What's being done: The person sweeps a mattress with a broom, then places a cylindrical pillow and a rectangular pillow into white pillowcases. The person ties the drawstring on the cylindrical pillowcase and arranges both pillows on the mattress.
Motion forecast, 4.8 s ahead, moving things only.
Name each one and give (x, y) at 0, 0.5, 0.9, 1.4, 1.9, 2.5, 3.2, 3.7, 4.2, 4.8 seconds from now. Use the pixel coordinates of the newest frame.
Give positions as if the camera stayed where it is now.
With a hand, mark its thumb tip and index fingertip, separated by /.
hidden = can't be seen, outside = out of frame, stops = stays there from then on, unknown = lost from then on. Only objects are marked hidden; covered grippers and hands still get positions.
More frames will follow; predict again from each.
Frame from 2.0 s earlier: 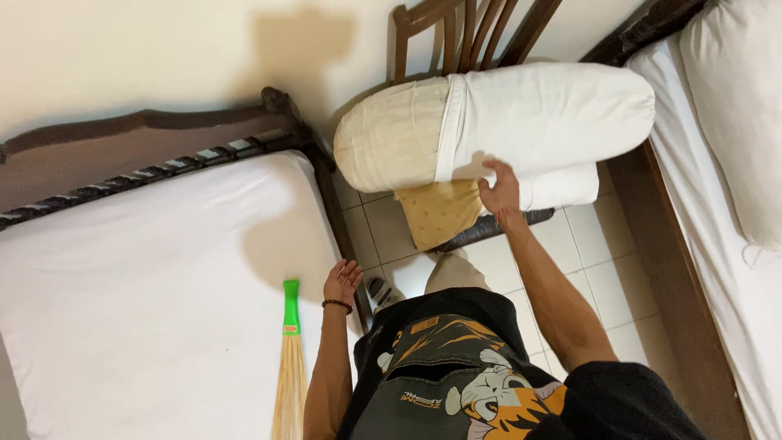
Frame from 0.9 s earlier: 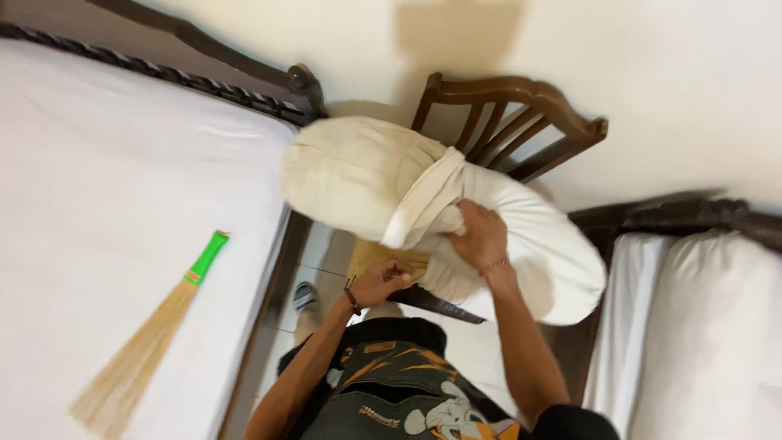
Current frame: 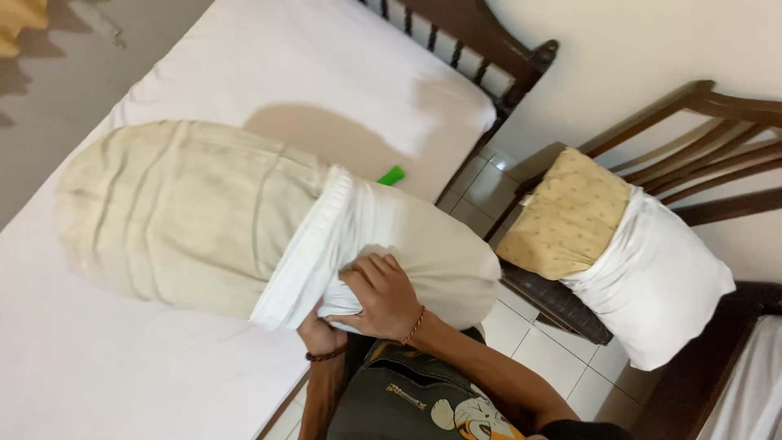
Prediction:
cream cylindrical bolster pillow: (275, 238) (200, 258) (201, 290) (237, 194) (352, 85) (490, 91) (603, 102) (578, 192) (438, 66) (288, 192)
white drawstring bolster pillowcase: (379, 257) (322, 236) (314, 263) (338, 191) (446, 126) (550, 196) (559, 219) (477, 272) (442, 203) (377, 217)
stick broom with green handle: (389, 178) (389, 178) (340, 129) (417, 112) (559, 233) (651, 363) (530, 397) (726, 362) (734, 138) (337, 124)
left hand: (319, 297)/(313, 275) (264, 307)/(253, 290) (261, 331)/(246, 328) (283, 238)/(283, 227) (375, 139)/(373, 123) (462, 173)/(470, 141) (500, 149)/(537, 135) (453, 189)/(483, 150) (372, 134)/(370, 132) (268, 216)/(260, 210)
right hand: (334, 314)/(347, 274) (384, 176)/(383, 160) (400, 156)/(388, 136) (460, 207)/(467, 195) (502, 315)/(523, 294) (516, 404)/(535, 391) (457, 388)/(466, 385) (601, 310)/(579, 289) (456, 222)/(466, 201) (347, 244)/(358, 234)

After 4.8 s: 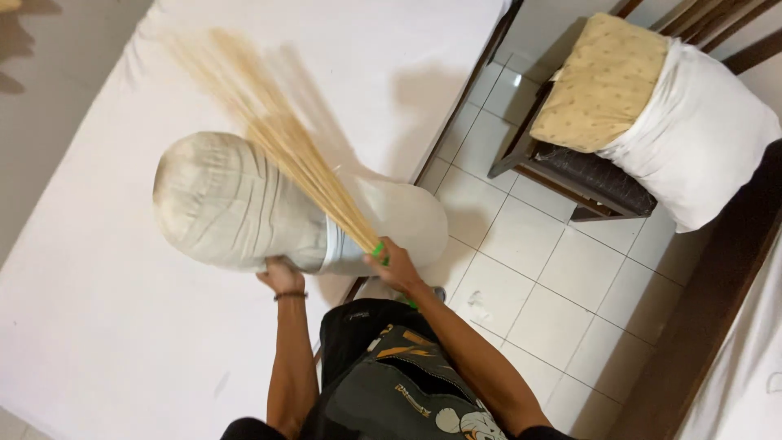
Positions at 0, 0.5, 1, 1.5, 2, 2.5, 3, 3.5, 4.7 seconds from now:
cream cylindrical bolster pillow: (287, 218) (278, 188) (312, 229) (313, 241) (329, 280) (315, 316) (308, 335) (292, 358) (167, 414)
white drawstring bolster pillowcase: (385, 224) (388, 222) (364, 229) (357, 233) (376, 269) (368, 298) (368, 311) (338, 340) (287, 435)
stick broom with green handle: (312, 171) (309, 165) (402, 226) (446, 242) (337, 185) (268, 247) stops
left hand: (275, 246)/(264, 241) (244, 226)/(245, 219) (241, 256)/(249, 253) (315, 251)/(278, 252) (302, 297)/(303, 307) (314, 334)/(316, 344) (306, 309)/(295, 311) (242, 369)/(236, 369) outside
right hand: (361, 263)/(369, 247) (395, 293)/(409, 270) (463, 314)/(480, 306) (504, 304)/(521, 300) (429, 216)/(440, 195) (342, 281)/(323, 260) (357, 317)/(344, 321) (385, 339)/(381, 346) (270, 368)/(257, 368)

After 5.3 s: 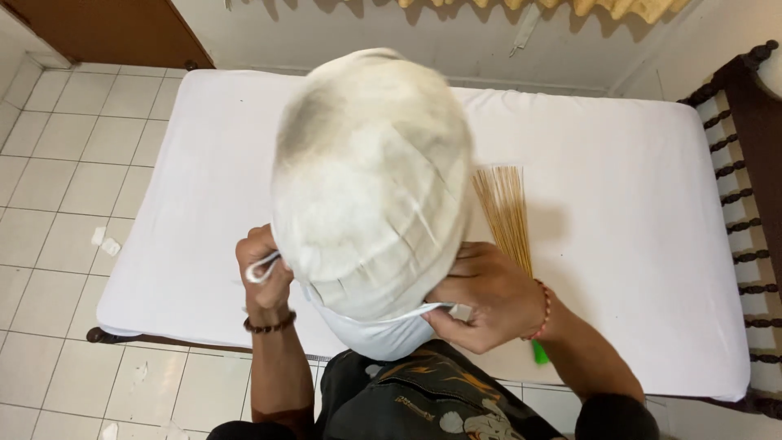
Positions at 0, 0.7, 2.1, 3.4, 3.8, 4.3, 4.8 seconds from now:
cream cylindrical bolster pillow: (370, 202) (454, 201) (459, 213) (496, 144) (491, 136) (463, 194) (515, 130)
white drawstring bolster pillowcase: (373, 334) (449, 349) (494, 348) (507, 287) (498, 277) (486, 306) (517, 296)
left hand: (287, 259)/(292, 254) (426, 356)/(422, 351) (502, 349)/(484, 328) (450, 227)/(427, 227) (435, 218)/(411, 212) (470, 276)/(446, 279) (498, 230)/(474, 216)
right hand: (426, 314)/(433, 310) (455, 371)/(449, 339) (525, 340)/(514, 327) (575, 292)/(587, 259) (547, 256)/(573, 248) (509, 306)/(516, 276) (522, 228)/(548, 225)

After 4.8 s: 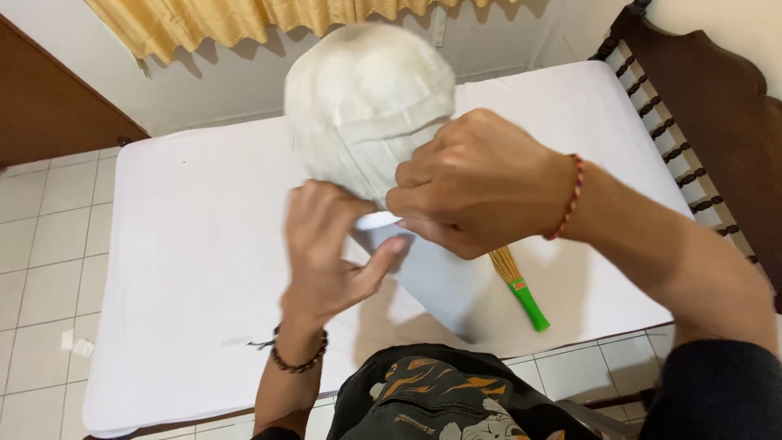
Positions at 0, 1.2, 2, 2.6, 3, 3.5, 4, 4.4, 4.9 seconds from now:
cream cylindrical bolster pillow: (373, 134) (388, 186) (339, 192) (303, 239) (298, 255) (284, 265) (305, 241) (329, 243) (369, 257)
white drawstring bolster pillowcase: (434, 281) (412, 291) (436, 278) (410, 312) (407, 321) (403, 319) (387, 322) (394, 331) (433, 335)
left hand: (397, 227)/(371, 222) (375, 268)/(370, 263) (427, 251)/(419, 253) (383, 309)/(367, 303) (266, 390)/(280, 365) (230, 401)/(245, 383) (271, 344)/(275, 329) (318, 326)/(311, 309) (394, 347)/(387, 333)
right hand: (415, 218)/(435, 207) (458, 199)/(449, 151) (404, 227)/(344, 145) (359, 286)/(339, 211) (405, 239)/(392, 217) (396, 276)/(379, 267) (423, 247)/(426, 238) (438, 279)/(422, 271) (451, 198)/(435, 202)

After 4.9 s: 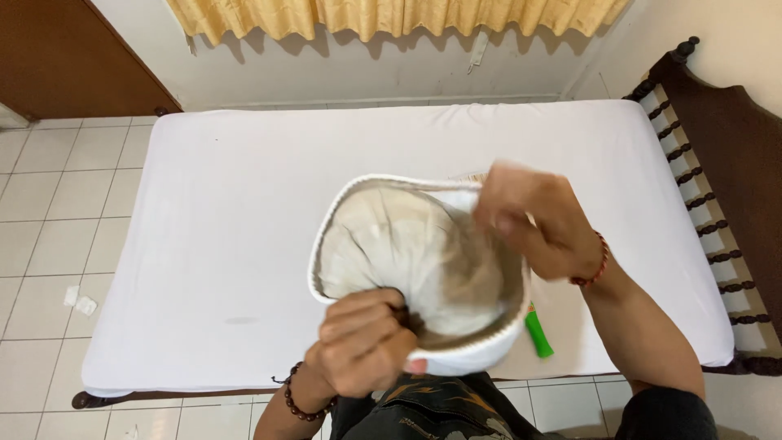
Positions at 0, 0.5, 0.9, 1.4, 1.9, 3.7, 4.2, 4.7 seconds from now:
cream cylindrical bolster pillow: (409, 263) (440, 242) (434, 221) (474, 219) (502, 237) (467, 260) (471, 232) (482, 256)
white drawstring bolster pillowcase: (458, 354) (487, 329) (502, 294) (501, 301) (507, 317) (469, 280) (470, 250) (484, 305)
left hand: (418, 357)/(408, 341) (472, 292)/(458, 291) (513, 255)/(486, 258) (474, 284)/(440, 275) (400, 305)/(424, 316) outside (442, 166)/(452, 134) (478, 239)/(468, 184)
right hand: (504, 224)/(488, 225) (450, 179)/(431, 175) (457, 211)/(443, 179) (481, 198)/(472, 161) (481, 201)/(456, 144) (467, 238)/(459, 257) (545, 89)/(531, 148) (598, 90)/(561, 162)

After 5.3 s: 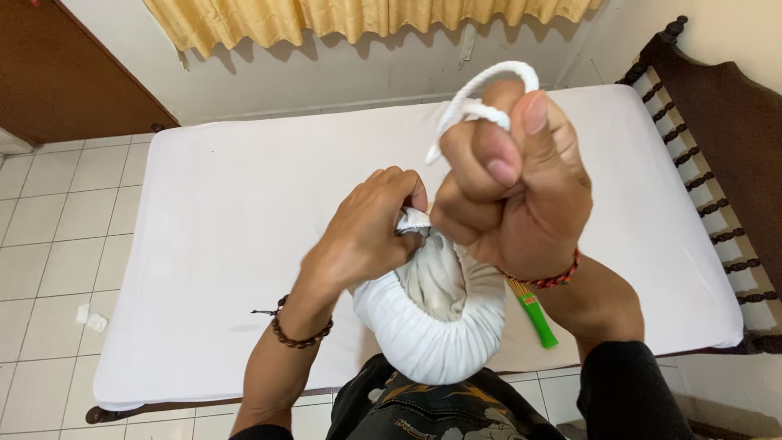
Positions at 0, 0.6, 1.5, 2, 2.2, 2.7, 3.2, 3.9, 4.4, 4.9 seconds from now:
cream cylindrical bolster pillow: (430, 281) (447, 305) (425, 298) (434, 313) (437, 312) (433, 304) (421, 308) (404, 304) (414, 305) (404, 305)
white drawstring bolster pillowcase: (430, 330) (451, 329) (441, 323) (436, 343) (436, 342) (435, 347) (427, 339) (406, 340) (418, 340) (407, 341)
left hand: (414, 240)/(415, 212) (455, 244)/(434, 206) (441, 249)/(433, 256) (430, 253)/(431, 236) (432, 259)/(459, 245) (431, 239)/(427, 255) (391, 276)/(386, 282) (402, 273)/(400, 269) (405, 280)/(405, 281) (392, 274)/(390, 242)
right hand: (546, 97)/(508, 170) (572, 60)/(520, 134) (448, 254)/(411, 245) (449, 240)/(463, 231) (453, 240)/(463, 230) (469, 252)/(471, 239) (446, 238)/(455, 231) (419, 286)/(407, 279) (418, 276)/(418, 268) (408, 269)/(411, 267)

